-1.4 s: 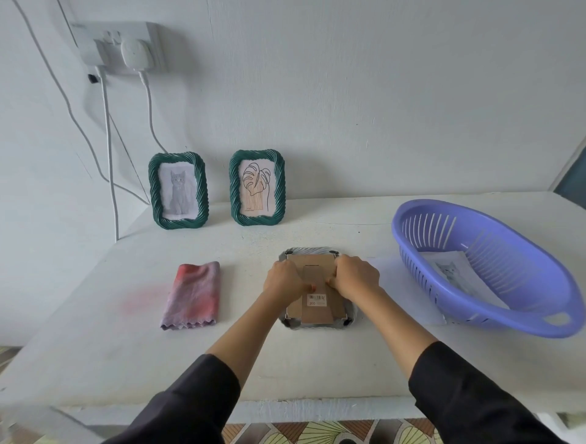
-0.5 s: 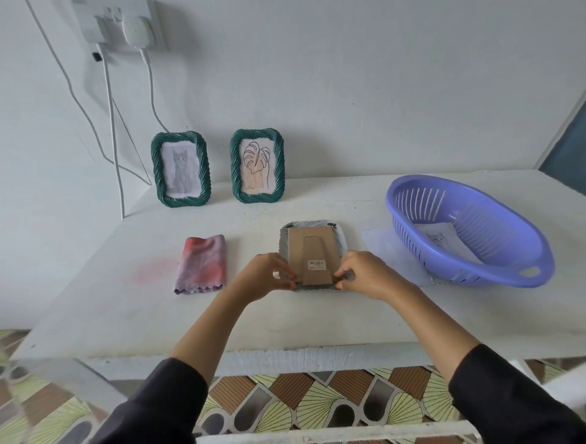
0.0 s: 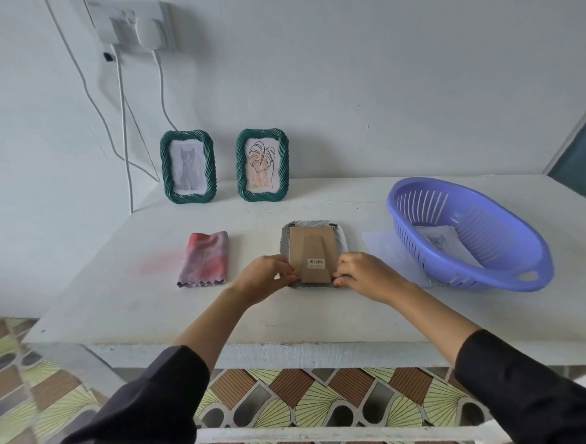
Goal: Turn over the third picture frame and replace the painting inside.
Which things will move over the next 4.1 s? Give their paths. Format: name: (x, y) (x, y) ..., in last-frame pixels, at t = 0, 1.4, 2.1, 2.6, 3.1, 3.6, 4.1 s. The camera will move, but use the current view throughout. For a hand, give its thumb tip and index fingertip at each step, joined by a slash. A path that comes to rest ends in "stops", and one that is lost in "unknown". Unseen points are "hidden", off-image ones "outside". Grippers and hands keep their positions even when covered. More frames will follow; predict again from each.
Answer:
grey woven picture frame: (314, 254) (316, 260) (315, 260) (316, 257) (331, 237) (296, 243) (301, 263)
left hand: (295, 277)/(295, 279) (291, 222)/(294, 219) (292, 223)/(294, 224) (281, 233)/(287, 232) (296, 219)/(299, 219) (283, 216)/(281, 197) (273, 250)/(279, 234)
right hand: (333, 278)/(335, 276) (334, 227)/(333, 226) (339, 225)/(331, 230) (346, 239)/(342, 230) (354, 209)/(348, 204) (321, 213)/(313, 208) (319, 249)/(324, 227)

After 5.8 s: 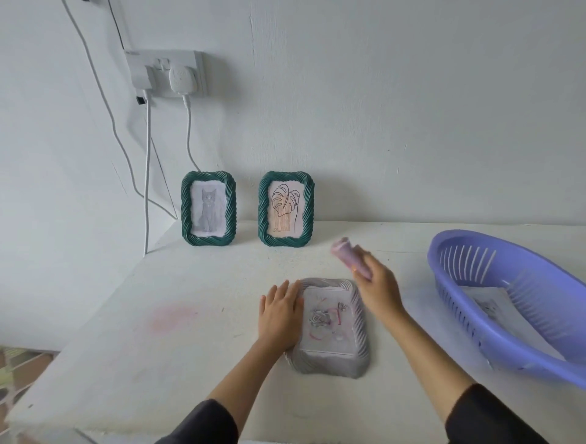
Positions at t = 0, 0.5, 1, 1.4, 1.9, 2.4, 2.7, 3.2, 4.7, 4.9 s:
grey woven picture frame: (328, 325) (325, 324) (326, 325) (325, 325) (327, 325) (328, 325) (332, 325) (332, 325) (332, 309) (335, 284)
pink and red cloth: (353, 259) (341, 340) (342, 344) (336, 337) (333, 313) (343, 295) (360, 287) (295, 286) (232, 299) (232, 299)
left hand: (300, 294)/(297, 276) (298, 295)/(297, 277) (298, 295)/(298, 277) (298, 296)/(298, 278) (297, 296)/(298, 278) (297, 294)/(298, 279) (339, 268)/(311, 252) (310, 284)/(290, 259) (301, 306)/(301, 290) (305, 282)/(302, 259)
right hand: (357, 270)/(352, 251) (355, 355)/(323, 340) (362, 355)/(329, 344) (349, 345)/(313, 335) (336, 318)/(306, 304) (351, 301)/(325, 281) (361, 277)/(350, 273) (353, 292)/(352, 278) (352, 306)/(364, 295) (355, 287)/(356, 279)

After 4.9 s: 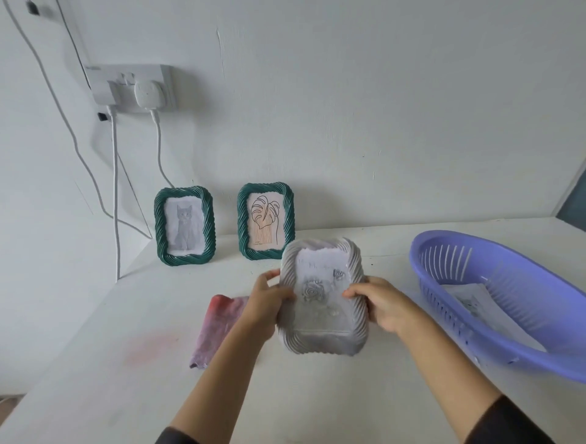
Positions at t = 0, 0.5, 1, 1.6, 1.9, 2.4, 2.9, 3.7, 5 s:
grey woven picture frame: (321, 296) (338, 198) (343, 210) (342, 213) (347, 215) stops
left hand: (291, 296)/(286, 272) (311, 208)/(304, 190) (320, 217)/(315, 202) (321, 227)/(315, 215) (325, 230)/(319, 217) (327, 232)/(321, 218) (328, 233)/(321, 218) (328, 233)/(320, 218) (341, 253)/(340, 248)
right hand: (342, 296)/(342, 288) (357, 208)/(356, 199) (359, 220)/(358, 213) (359, 229)/(358, 220) (365, 230)/(366, 223) (367, 231)/(366, 223) (370, 232)/(367, 224) (369, 232)/(368, 226) (383, 250)/(390, 228)

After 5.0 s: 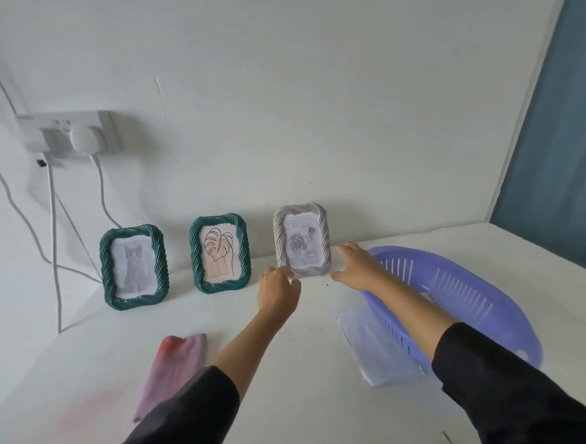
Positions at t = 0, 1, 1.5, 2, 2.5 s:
white paper sheet: (377, 347) (367, 343) (362, 337) (364, 273) (400, 310)
left hand: (291, 279)/(291, 274) (373, 344)/(349, 339) (368, 337)/(357, 335) (387, 245)/(392, 253) (371, 301)/(365, 286)
right hand: (330, 273)/(336, 249) (385, 320)/(370, 295) (384, 320)/(369, 296) (393, 286)/(377, 241) (432, 334)/(436, 331)

